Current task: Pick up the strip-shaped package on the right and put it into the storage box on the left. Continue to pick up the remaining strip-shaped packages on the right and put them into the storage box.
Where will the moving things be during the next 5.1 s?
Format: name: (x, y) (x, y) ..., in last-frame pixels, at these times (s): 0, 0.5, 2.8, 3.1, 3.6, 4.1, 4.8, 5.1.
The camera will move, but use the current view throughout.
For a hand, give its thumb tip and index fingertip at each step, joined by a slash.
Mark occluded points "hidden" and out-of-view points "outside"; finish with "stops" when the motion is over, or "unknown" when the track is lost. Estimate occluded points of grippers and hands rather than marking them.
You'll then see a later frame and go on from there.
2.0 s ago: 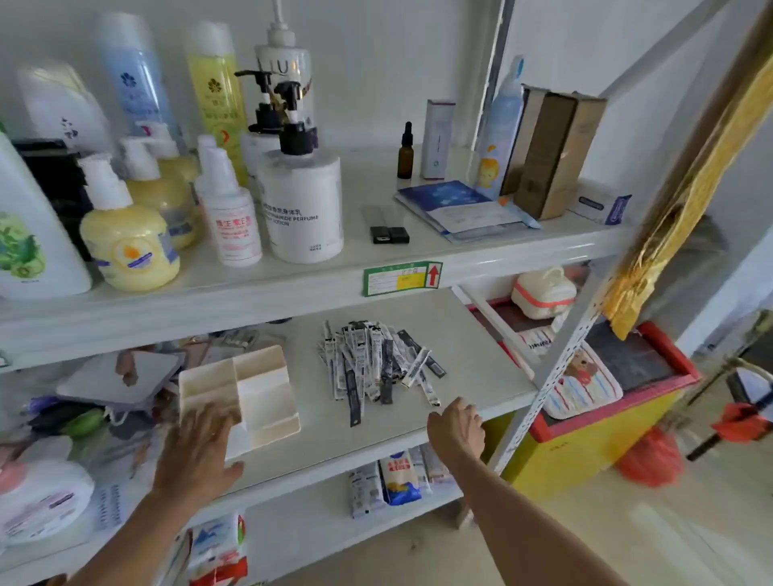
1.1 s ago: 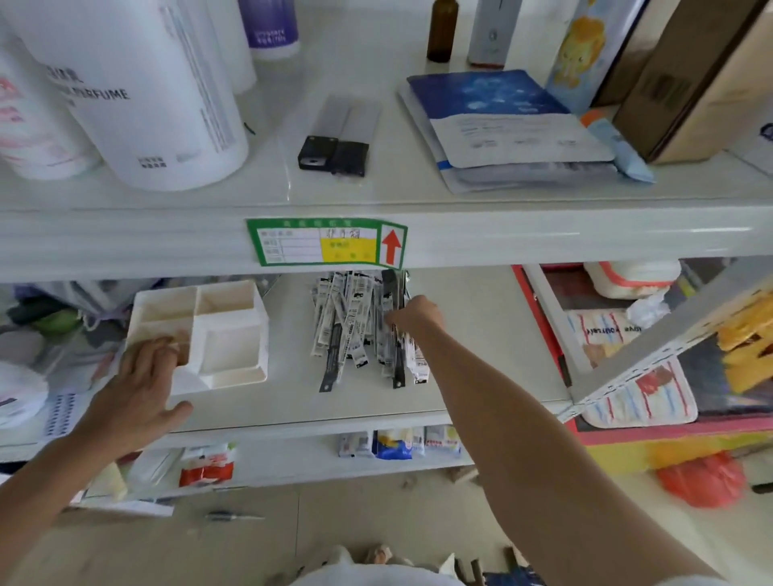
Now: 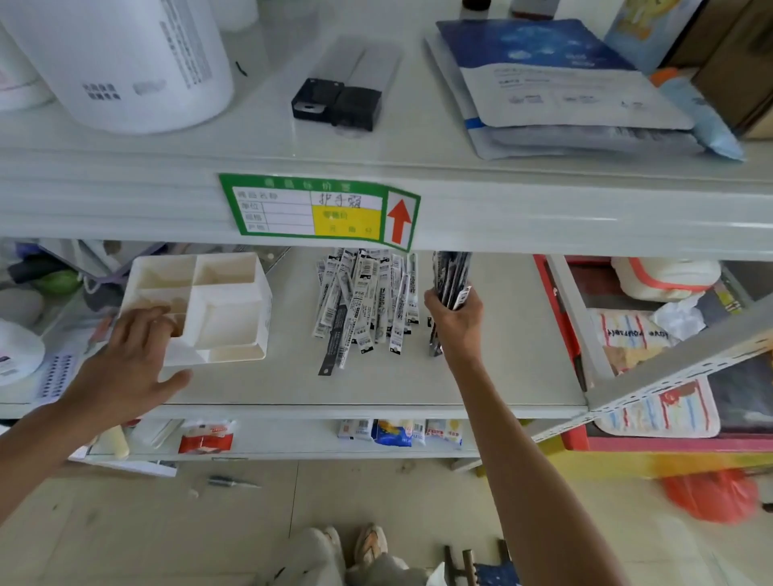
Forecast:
bunch of black-and-white strip packages: (449, 288) (442, 295) hidden (172, 270) stops
bunch of black-and-white strip packages: hidden hidden hidden hidden hidden (385, 300) (428, 285) (449, 287)
left hand: (180, 393)/(169, 341) (183, 383)/(168, 338) (171, 378)/(159, 332) (167, 378)/(155, 332) (169, 393)/(167, 349) stops
right hand: (426, 297)/(434, 287) (412, 306)/(420, 310) (110, 272)/(124, 263) (123, 231)/(157, 233) (308, 267)/(312, 267) (368, 296)/(401, 289) (422, 288)/(426, 278) (438, 277)/(435, 274)

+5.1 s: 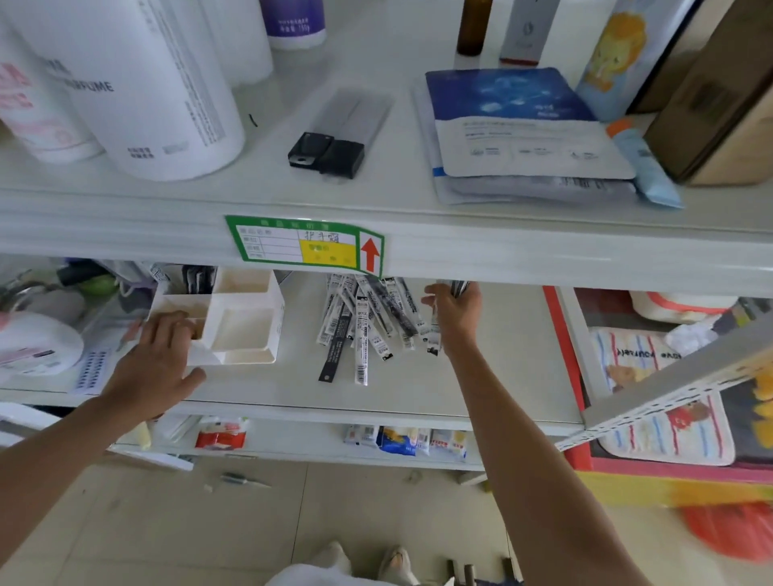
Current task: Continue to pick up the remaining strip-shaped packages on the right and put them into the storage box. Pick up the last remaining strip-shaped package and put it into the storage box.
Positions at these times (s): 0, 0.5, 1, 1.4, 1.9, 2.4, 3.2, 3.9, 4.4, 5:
bunch of black-and-white strip packages: (447, 302) (473, 313) (458, 305) (403, 312) (306, 284) (192, 251) (158, 279) (173, 271) stops
left hand: (191, 391)/(186, 345) (192, 388)/(185, 345) (195, 385)/(186, 343) (204, 373)/(188, 332) (197, 371)/(184, 328) (190, 373)/(184, 338) (190, 380)/(183, 324) (190, 381)/(186, 345) (199, 386)/(186, 336) (188, 380)/(184, 342)
right hand: (439, 292)/(435, 290) (451, 312)/(452, 326) (441, 319)/(447, 330) (415, 334)/(424, 331) (196, 276)/(207, 270) (162, 288)/(157, 280) (111, 234)/(134, 234) (153, 236)/(160, 235) (378, 305)/(434, 301) (373, 292)/(379, 303)

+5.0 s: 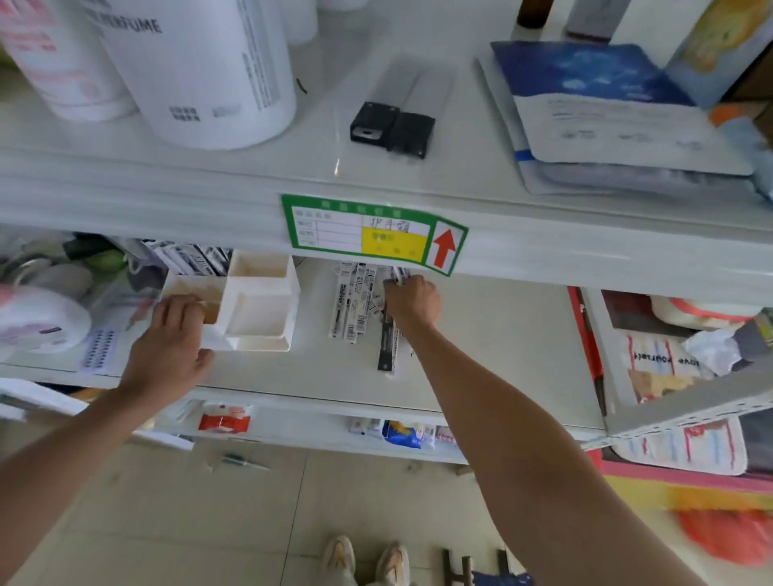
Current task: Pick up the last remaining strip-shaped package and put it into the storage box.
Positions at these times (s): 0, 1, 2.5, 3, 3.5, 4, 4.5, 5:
bunch of black-and-white strip packages: (393, 320) (499, 294) hidden hidden (170, 250) (116, 249) (184, 259) (184, 259)
left hand: (200, 365)/(197, 325) (200, 364)/(197, 326) (203, 356)/(199, 308) (199, 361)/(198, 316) (199, 362)/(193, 317) (195, 362)/(186, 319) (197, 361)/(193, 317) (187, 372)/(199, 324)
right hand: (394, 283)/(399, 294) (468, 284)/(479, 309) unknown

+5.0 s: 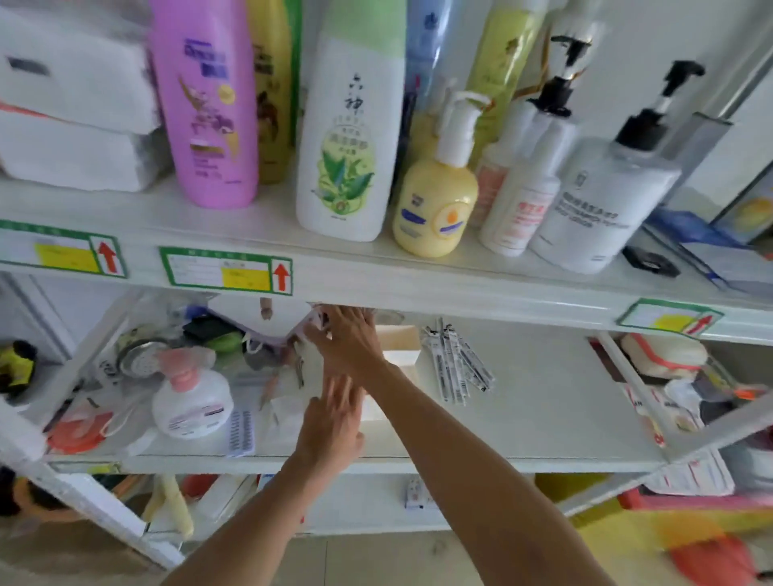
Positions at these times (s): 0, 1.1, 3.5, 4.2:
bunch of black-and-white strip packages: (455, 362) (495, 350) (311, 342) (344, 339)
left hand: (349, 442)/(351, 395) (370, 418)/(354, 395) (336, 438)/(344, 392) (347, 426)/(342, 384)
right hand: (312, 320)/(321, 316) (495, 359)/(497, 351) (300, 303)/(316, 316) (363, 304)/(362, 300)

